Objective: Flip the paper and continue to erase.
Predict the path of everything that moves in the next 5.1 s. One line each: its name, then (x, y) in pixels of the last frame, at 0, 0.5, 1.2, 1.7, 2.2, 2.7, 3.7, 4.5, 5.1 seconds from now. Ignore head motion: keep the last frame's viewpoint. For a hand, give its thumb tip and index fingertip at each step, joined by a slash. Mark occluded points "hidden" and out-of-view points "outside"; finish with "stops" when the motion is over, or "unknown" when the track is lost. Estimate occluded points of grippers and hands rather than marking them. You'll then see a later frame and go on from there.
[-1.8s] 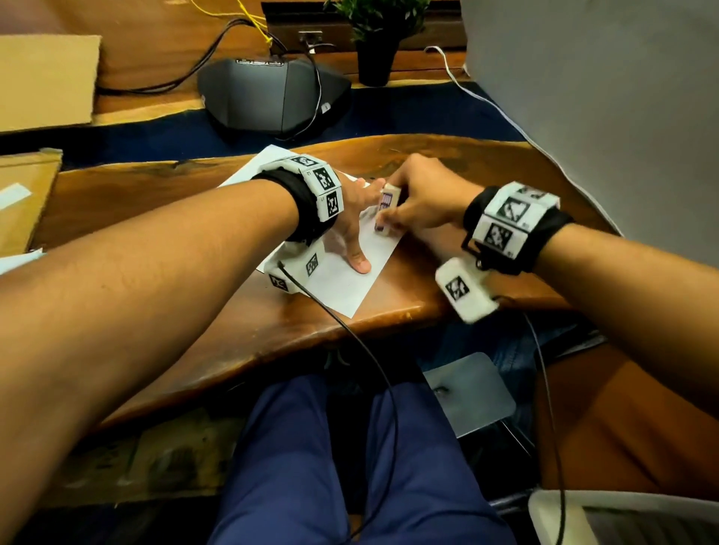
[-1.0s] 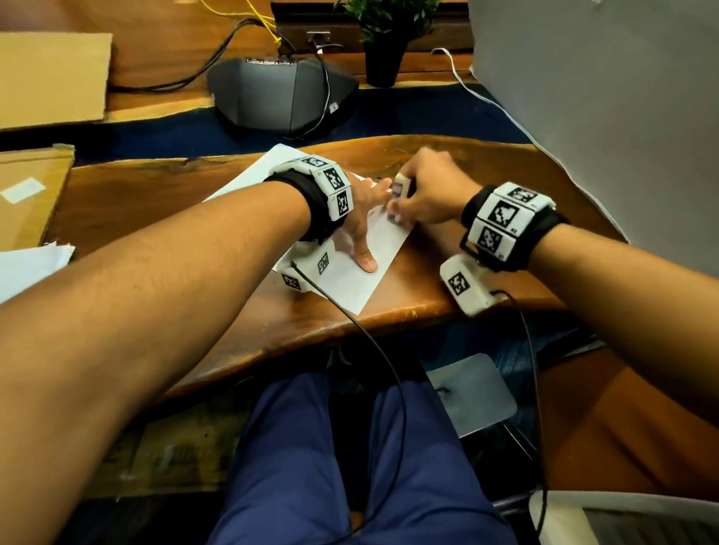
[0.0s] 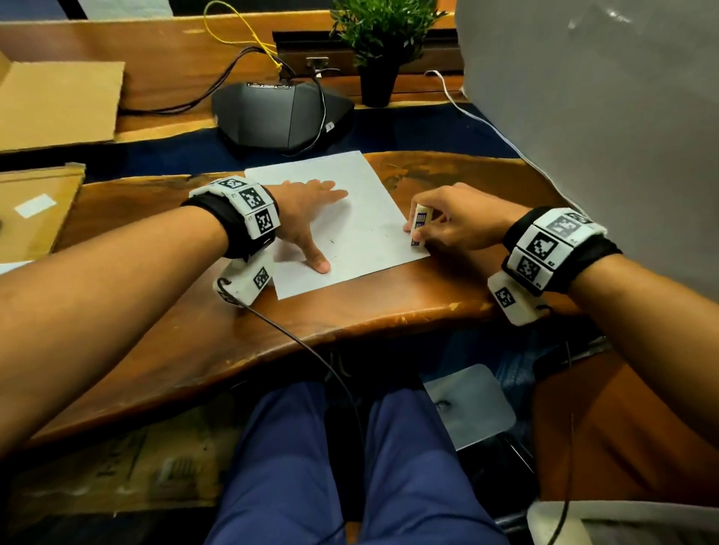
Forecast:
white sheet of paper: (335, 221) (336, 220) (341, 220) (341, 221) (341, 222) (354, 239) (364, 249) stops
white eraser with blue-printed sleeve: (420, 224) (408, 231) (397, 217) (397, 195) (396, 225) (409, 196) (397, 199) (398, 192) (381, 207)
left hand: (327, 266)/(344, 189) (388, 263)/(390, 205) (386, 267)/(389, 201) (386, 268)/(389, 203) (383, 269)/(387, 204) (377, 259)/(369, 206) (366, 270)/(389, 200) (363, 272)/(376, 194) (367, 269)/(375, 194)
right hand: (412, 238)/(411, 232) (398, 243)/(402, 237) (389, 225)/(391, 221) (389, 205)/(391, 199) (391, 234)/(391, 229) (401, 208)/(405, 196) (388, 210)/(392, 204) (388, 204)/(393, 198) (374, 217)/(376, 212)

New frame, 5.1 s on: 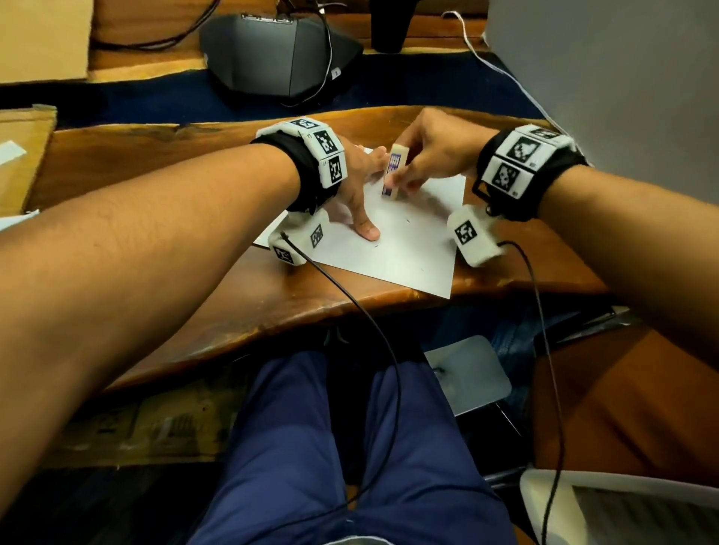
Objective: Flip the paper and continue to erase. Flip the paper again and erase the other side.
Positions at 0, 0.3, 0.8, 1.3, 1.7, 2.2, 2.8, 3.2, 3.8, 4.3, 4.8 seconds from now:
white sheet of paper: (371, 218) (371, 218) (374, 213) (374, 219) (363, 213) (360, 205) (380, 130) (421, 30) (345, 42) (236, 196) (243, 230)
white eraser with blue-printed sleeve: (394, 170) (392, 181) (404, 143) (394, 169) (455, 178) (451, 176) (520, 84) (606, 13) outside (341, 203) (348, 226)
left hand: (378, 238)/(387, 154) (375, 238)/(385, 153) (376, 236)/(390, 152) (375, 237)/(387, 150) (372, 211)/(365, 141) (323, 192)/(294, 151) (311, 102)/(294, 90) (314, 14)/outside outside (125, 163)/(124, 164) (310, 284)/(279, 212)
right hand: (387, 181)/(389, 175) (388, 190)/(386, 186) (393, 154)/(398, 149) (385, 182)/(389, 176) (445, 189)/(455, 183) (440, 188)/(445, 177) (497, 96)/(505, 80) (562, 39)/(573, 18) outside (332, 224)/(334, 212) (342, 242)/(341, 231)

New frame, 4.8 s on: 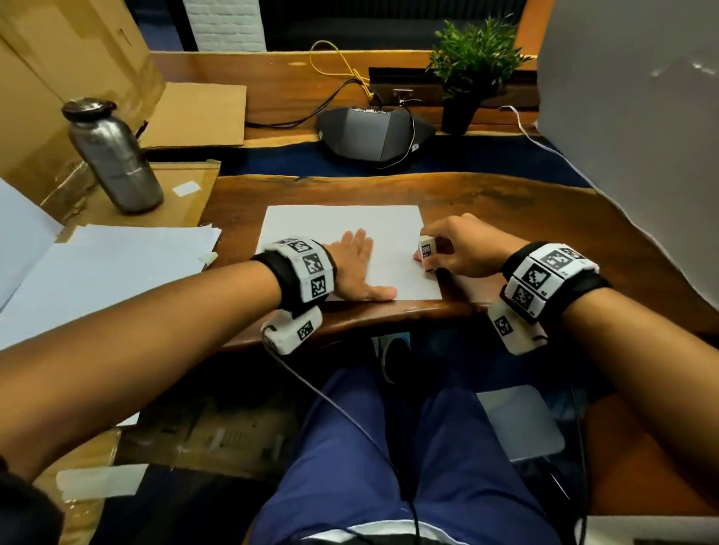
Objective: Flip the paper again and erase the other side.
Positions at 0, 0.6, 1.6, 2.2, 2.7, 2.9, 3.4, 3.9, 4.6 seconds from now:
white eraser with blue-printed sleeve: (427, 252) (423, 243) (384, 204) (412, 198) (365, 221) (439, 193) (450, 198) (456, 191) (429, 201)
left hand: (393, 293)/(371, 240) (372, 279)/(371, 217) (372, 278)/(365, 211) (354, 260)/(350, 198) (325, 286)/(318, 216) (328, 287)/(318, 217) (330, 288)/(318, 218) (329, 290)/(317, 218) (419, 252)/(400, 214)
right hand: (421, 263)/(420, 256) (417, 250)/(417, 244) (376, 214)/(382, 210) (402, 204)/(406, 204) (372, 217)/(364, 223) (445, 188)/(442, 191) (455, 193)/(447, 197) (462, 186)/(458, 189) (425, 208)/(427, 207)

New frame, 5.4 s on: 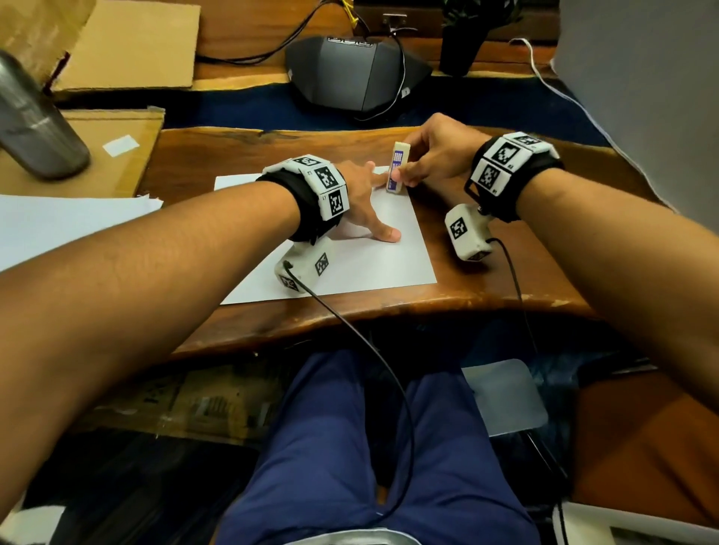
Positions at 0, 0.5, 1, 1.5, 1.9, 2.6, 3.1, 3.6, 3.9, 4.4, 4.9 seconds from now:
white sheet of paper: (324, 234) (324, 234) (324, 234) (324, 234) (316, 228) (377, 169) outside (494, 26) (478, 40) (468, 80) (396, 203)
white eraser with blue-printed sleeve: (398, 166) (405, 182) (400, 157) (408, 141) (452, 183) (491, 161) (636, 17) (566, 46) (557, 43) (545, 64) (453, 163)
left hand: (398, 237)/(385, 171) (397, 237)/(386, 170) (397, 239)/(381, 167) (397, 239)/(378, 168) (365, 222)/(345, 174) (414, 88)/(409, 81) outside outside outside outside (309, 138)/(308, 70)
right hand: (394, 176)/(395, 174) (400, 187)/(397, 186) (396, 165)/(396, 164) (403, 146)/(407, 138) (444, 188)/(448, 177) (484, 168)/(488, 161) (610, 20)/(629, 19) (549, 62)/(557, 50) (549, 53)/(553, 35) (535, 75)/(540, 55) (445, 171)/(450, 164)

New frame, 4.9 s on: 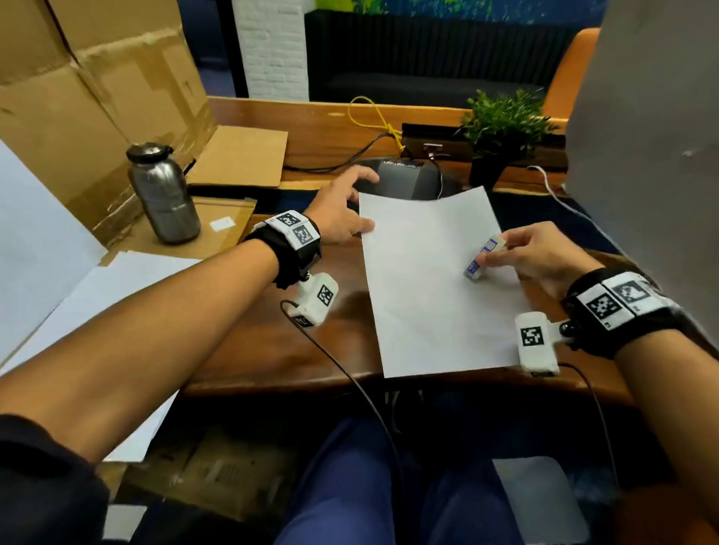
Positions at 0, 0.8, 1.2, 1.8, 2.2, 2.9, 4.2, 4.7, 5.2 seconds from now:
white sheet of paper: (438, 283) (420, 323) (422, 335) (421, 335) (420, 332) (414, 322) (411, 315) (408, 313) (406, 293)
white eraser with blue-printed sleeve: (484, 257) (364, 253) (382, 256) (366, 253) (369, 248) (449, 295) (467, 225) (488, 252) (481, 280)
left hand: (372, 231)/(378, 186) (361, 292)/(337, 267) (375, 313)/(349, 271) (378, 317)/(352, 258) (378, 317)/(351, 259) (361, 295)/(325, 285) (412, 351)/(393, 283) (376, 309)/(344, 252) (363, 250)/(364, 226)
right hand: (477, 263)/(481, 258) (358, 261)/(366, 251) (375, 263)/(383, 254) (360, 260)/(364, 253) (362, 257)/(368, 250) (444, 300)/(446, 291) (467, 228)/(460, 233) (482, 251)/(485, 255) (473, 282)/(477, 276)

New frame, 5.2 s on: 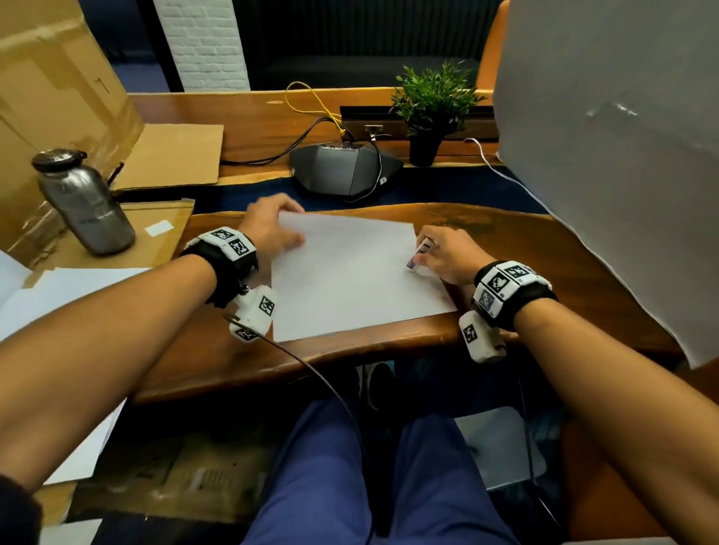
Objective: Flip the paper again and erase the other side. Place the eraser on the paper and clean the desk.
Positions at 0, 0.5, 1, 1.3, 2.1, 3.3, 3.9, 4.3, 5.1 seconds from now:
white sheet of paper: (354, 275) (368, 148) (289, 154) (244, 219) (246, 244) (250, 227) stops
white eraser with blue-printed sleeve: (420, 253) (469, 151) (418, 170) (303, 225) (281, 237) (289, 221) stops
left hand: (304, 238)/(302, 214) (305, 76)/(306, 61) (191, 159)/(193, 161) (159, 221)/(123, 202) (205, 269)/(198, 251) (358, 291)/(337, 243) (443, 268)/(415, 234) (416, 256)/(368, 222) (493, 282)/(456, 241)
right hand: (413, 256)/(417, 250) (466, 155)/(471, 147) (407, 174)/(414, 173) (294, 234)/(301, 231) (271, 241)/(277, 221) (524, 288)/(531, 286) (552, 305)/(543, 298) stops

